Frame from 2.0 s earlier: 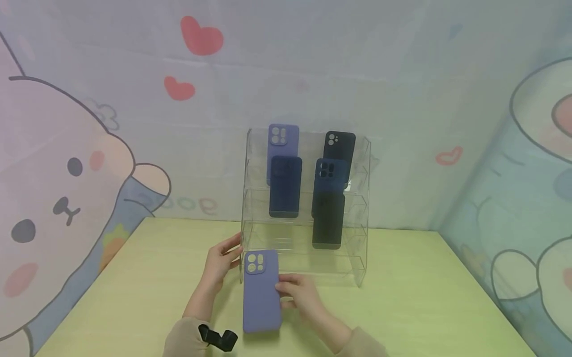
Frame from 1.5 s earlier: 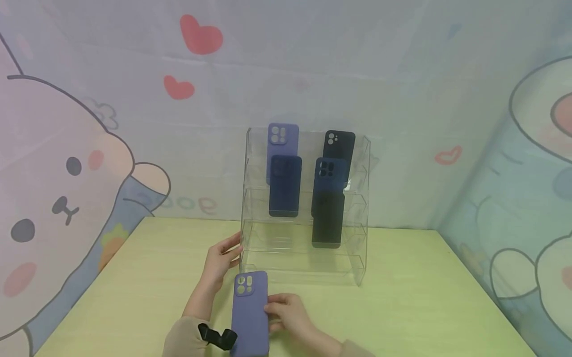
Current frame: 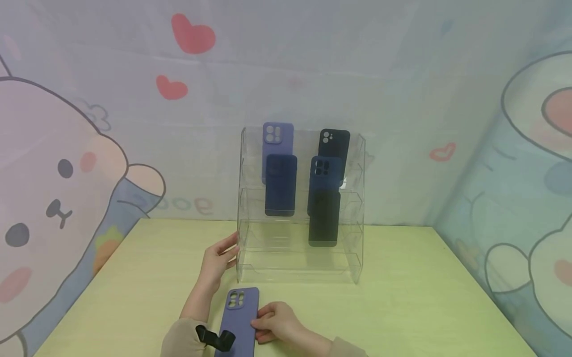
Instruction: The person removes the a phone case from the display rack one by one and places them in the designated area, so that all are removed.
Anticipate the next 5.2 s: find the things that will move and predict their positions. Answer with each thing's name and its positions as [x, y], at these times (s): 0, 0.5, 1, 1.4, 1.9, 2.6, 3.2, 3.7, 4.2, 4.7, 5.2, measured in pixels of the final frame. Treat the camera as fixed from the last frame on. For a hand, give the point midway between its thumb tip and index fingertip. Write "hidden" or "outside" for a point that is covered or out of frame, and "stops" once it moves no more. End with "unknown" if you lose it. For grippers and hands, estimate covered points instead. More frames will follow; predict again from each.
black phone case: [324, 218] [324, 218] [324, 218] [324, 218] [324, 218] [324, 219] [320, 219] [316, 219] [315, 216] [314, 211] [310, 216]
right hand: [254, 312] [265, 299] [299, 252] [324, 223] [332, 215] [331, 213] [329, 213] [326, 212] [323, 210] [324, 206] [320, 210]

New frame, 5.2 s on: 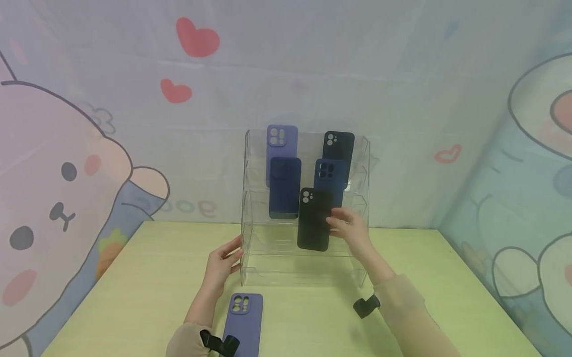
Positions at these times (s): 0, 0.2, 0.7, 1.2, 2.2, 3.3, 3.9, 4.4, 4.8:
black phone case: [315, 219] [312, 225] [304, 243] [297, 274] [284, 320] [277, 332] [276, 330] stops
right hand: [325, 213] [323, 217] [313, 235] [305, 260] [292, 302] [288, 316] [289, 314] [297, 261] [298, 225]

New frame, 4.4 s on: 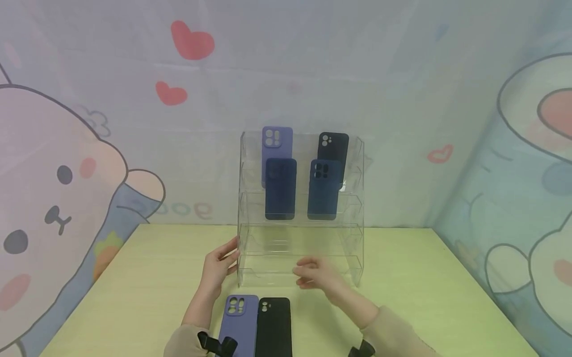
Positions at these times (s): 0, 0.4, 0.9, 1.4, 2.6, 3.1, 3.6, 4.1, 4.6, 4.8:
navy blue phone case: [281, 188] [281, 188] [281, 188] [281, 188] [278, 189] [274, 188] [277, 182] [279, 195] [288, 217] [293, 225]
right hand: [293, 261] [294, 225] [294, 200] [293, 194] [289, 191] [285, 190] [287, 187] [290, 197] [300, 217] [304, 224]

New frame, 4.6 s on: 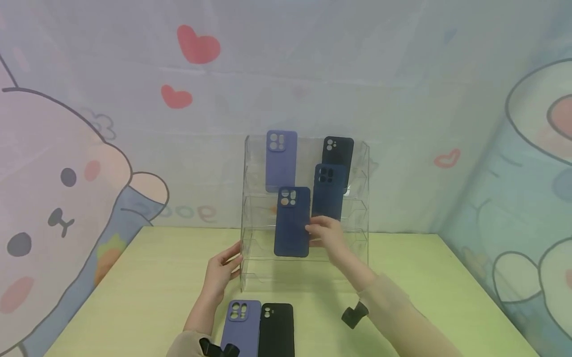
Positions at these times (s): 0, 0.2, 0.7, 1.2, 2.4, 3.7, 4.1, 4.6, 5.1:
navy blue phone case: [292, 221] [297, 229] [303, 259] [307, 290] [313, 333] stops
right hand: [304, 222] [308, 229] [313, 255] [316, 282] [322, 329] [322, 330] [323, 332] [325, 307] [327, 247]

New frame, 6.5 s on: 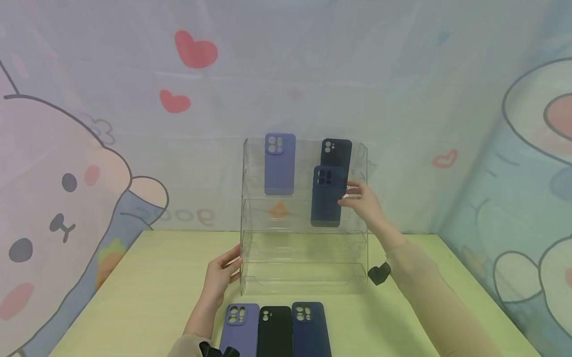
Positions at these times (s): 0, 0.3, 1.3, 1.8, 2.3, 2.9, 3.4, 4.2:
navy blue phone case: [327, 196] [327, 197] [326, 197] [325, 196] [324, 193] [325, 187] [332, 206] [337, 255]
right hand: [338, 191] [336, 192] [335, 191] [334, 193] [334, 190] [336, 184] [339, 202] [344, 244]

